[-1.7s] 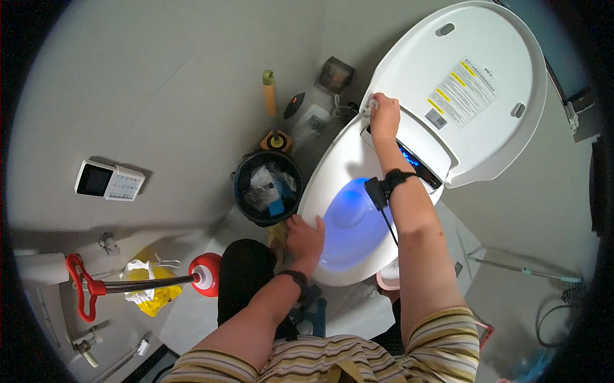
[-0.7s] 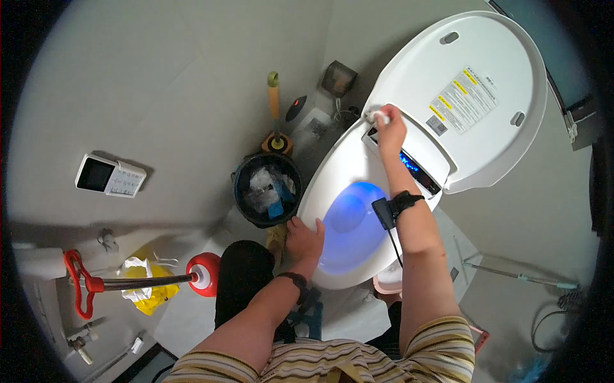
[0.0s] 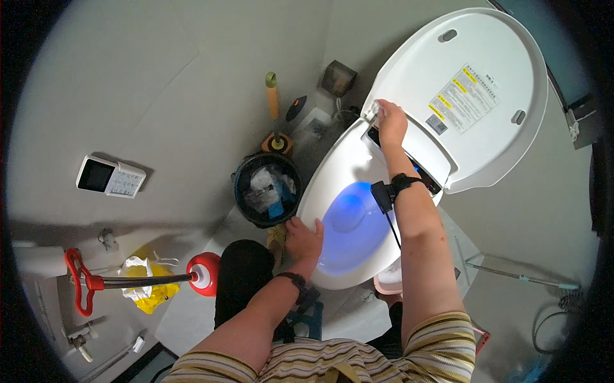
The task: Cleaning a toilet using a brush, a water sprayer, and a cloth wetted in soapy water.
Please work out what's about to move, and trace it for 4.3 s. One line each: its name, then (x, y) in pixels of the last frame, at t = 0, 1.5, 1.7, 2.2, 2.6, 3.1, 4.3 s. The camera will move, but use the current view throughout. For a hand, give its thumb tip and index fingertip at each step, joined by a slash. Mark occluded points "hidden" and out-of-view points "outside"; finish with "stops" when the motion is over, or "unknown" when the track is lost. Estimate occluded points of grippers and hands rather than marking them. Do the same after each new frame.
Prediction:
white cleaning cloth: (374, 111) (395, 219) (365, 258) (383, 237) (421, 213) (382, 243) (411, 258)
left hand: (316, 221)/(297, 222) (312, 217)/(293, 219) (315, 214)/(295, 216) (312, 214)/(291, 217) (312, 214)/(292, 218) (314, 216)/(293, 216) (305, 212)/(284, 216)
right hand: (374, 114)/(371, 108) (395, 233)/(396, 215) (358, 269)/(361, 254) (379, 253)/(378, 240) (406, 225)/(422, 211) (372, 256)/(372, 243) (404, 262)/(414, 257)

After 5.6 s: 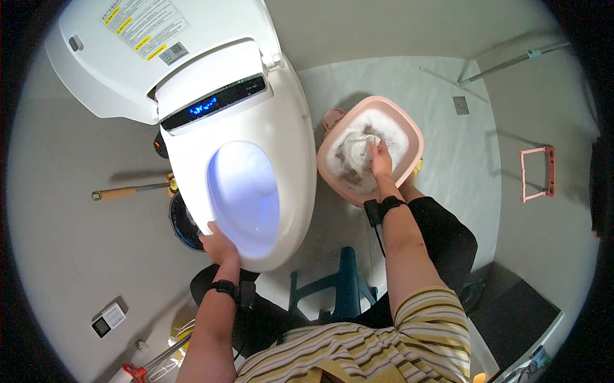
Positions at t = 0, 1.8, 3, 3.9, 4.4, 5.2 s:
white cleaning cloth: (359, 149) (371, 152) (369, 159) (261, 261) (268, 266) (282, 269)
left hand: (210, 222)/(210, 236) (218, 216)/(217, 230) (218, 213)/(215, 228) (239, 256)/(251, 247) (236, 267)/(248, 256) (261, 259)/(253, 248)
right hand: (371, 143)/(378, 140) (373, 149)/(369, 148) (375, 152)/(369, 151) (284, 255)/(287, 250) (282, 258)/(291, 261) (284, 271)/(286, 251)

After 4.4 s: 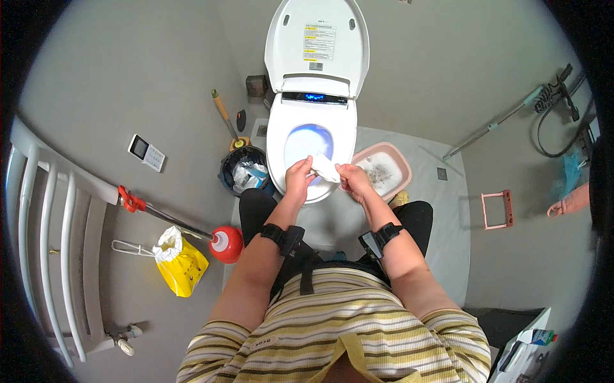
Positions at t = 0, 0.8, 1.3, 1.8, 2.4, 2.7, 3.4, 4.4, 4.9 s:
white cleaning cloth: (325, 169) (329, 178) (329, 180) (332, 177) (365, 164) (339, 165) (336, 136) (293, 117) (272, 109)
left hand: (310, 157)/(315, 160) (323, 164)/(312, 167) (317, 163)/(326, 161) (316, 170)/(327, 167) (317, 164)/(320, 165) (290, 148)/(292, 149) (294, 143)/(295, 146) (274, 142)/(274, 142) (273, 140)/(274, 141)
right hand: (337, 164)/(338, 171) (339, 166)/(339, 163) (370, 157)/(369, 157) (347, 177)/(330, 174) (371, 163)/(362, 159) (331, 176)/(334, 160) (340, 150)/(333, 137) (272, 171)/(269, 167) (274, 115)/(270, 101)

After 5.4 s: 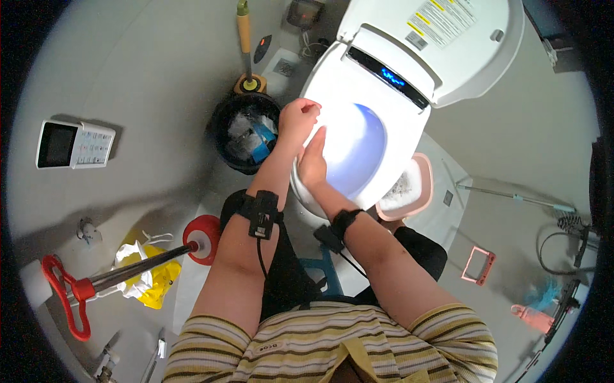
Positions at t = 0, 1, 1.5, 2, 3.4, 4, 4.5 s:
white cleaning cloth: (313, 139) (384, 139) (360, 184) (410, 115) (340, 82) (372, 175) (292, 161)
left hand: (316, 108)/(317, 108) (329, 117)/(327, 120) (336, 124)/(334, 126) (333, 122)/(331, 123) (335, 119)/(333, 120) (319, 109)/(317, 111) (297, 101)/(299, 101)
right hand: (302, 147)/(324, 128) (386, 138)/(404, 121) (360, 190)/(386, 185) (402, 117)/(425, 113) (337, 96)/(333, 73) (363, 204)/(366, 180) (290, 187)/(275, 171)

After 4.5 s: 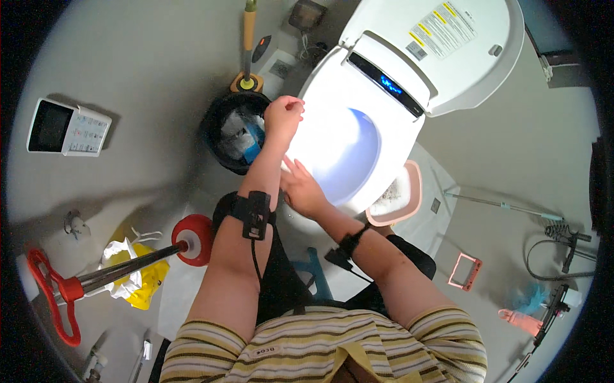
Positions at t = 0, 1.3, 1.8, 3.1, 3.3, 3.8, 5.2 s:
white cleaning cloth: (291, 163) (329, 201) (405, 138) (388, 210) (378, 198) (376, 191) (370, 185)
left hand: (301, 104)/(302, 104) (308, 109)/(309, 110) (317, 112)/(318, 113) (355, 166)/(353, 163) (371, 186)/(375, 183) (372, 204)/(374, 200) (357, 190)/(354, 185)
right hand: (288, 189)/(273, 172) (314, 224)/(318, 195) (395, 154)/(402, 136) (410, 218)/(397, 210) (388, 216)/(385, 213) (372, 206)/(375, 201) (365, 195)/(365, 197)

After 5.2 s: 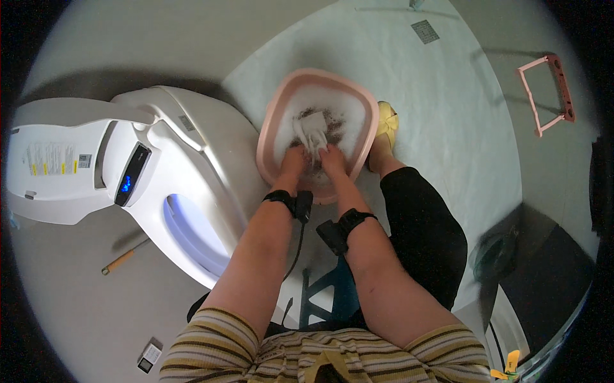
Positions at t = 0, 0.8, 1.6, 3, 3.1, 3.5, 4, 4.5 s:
white cleaning cloth: (312, 133) hidden (312, 147) (303, 127) (312, 128) (293, 133) (313, 125) (290, 138)
left hand: (307, 156)/(303, 152) (318, 136)/(313, 143) (303, 162)/(304, 151) (305, 123)/(303, 107) (310, 125)/(308, 109) (292, 118)/(289, 109) (307, 116)/(313, 114) (283, 131)/(288, 120)
right hand: (320, 149)/(327, 143) (317, 130)/(309, 132) (318, 156)/(323, 149) (311, 118)/(295, 119) (317, 117)/(301, 116) (299, 123)/(294, 122) (331, 118)/(328, 132) (302, 140)/(298, 144)

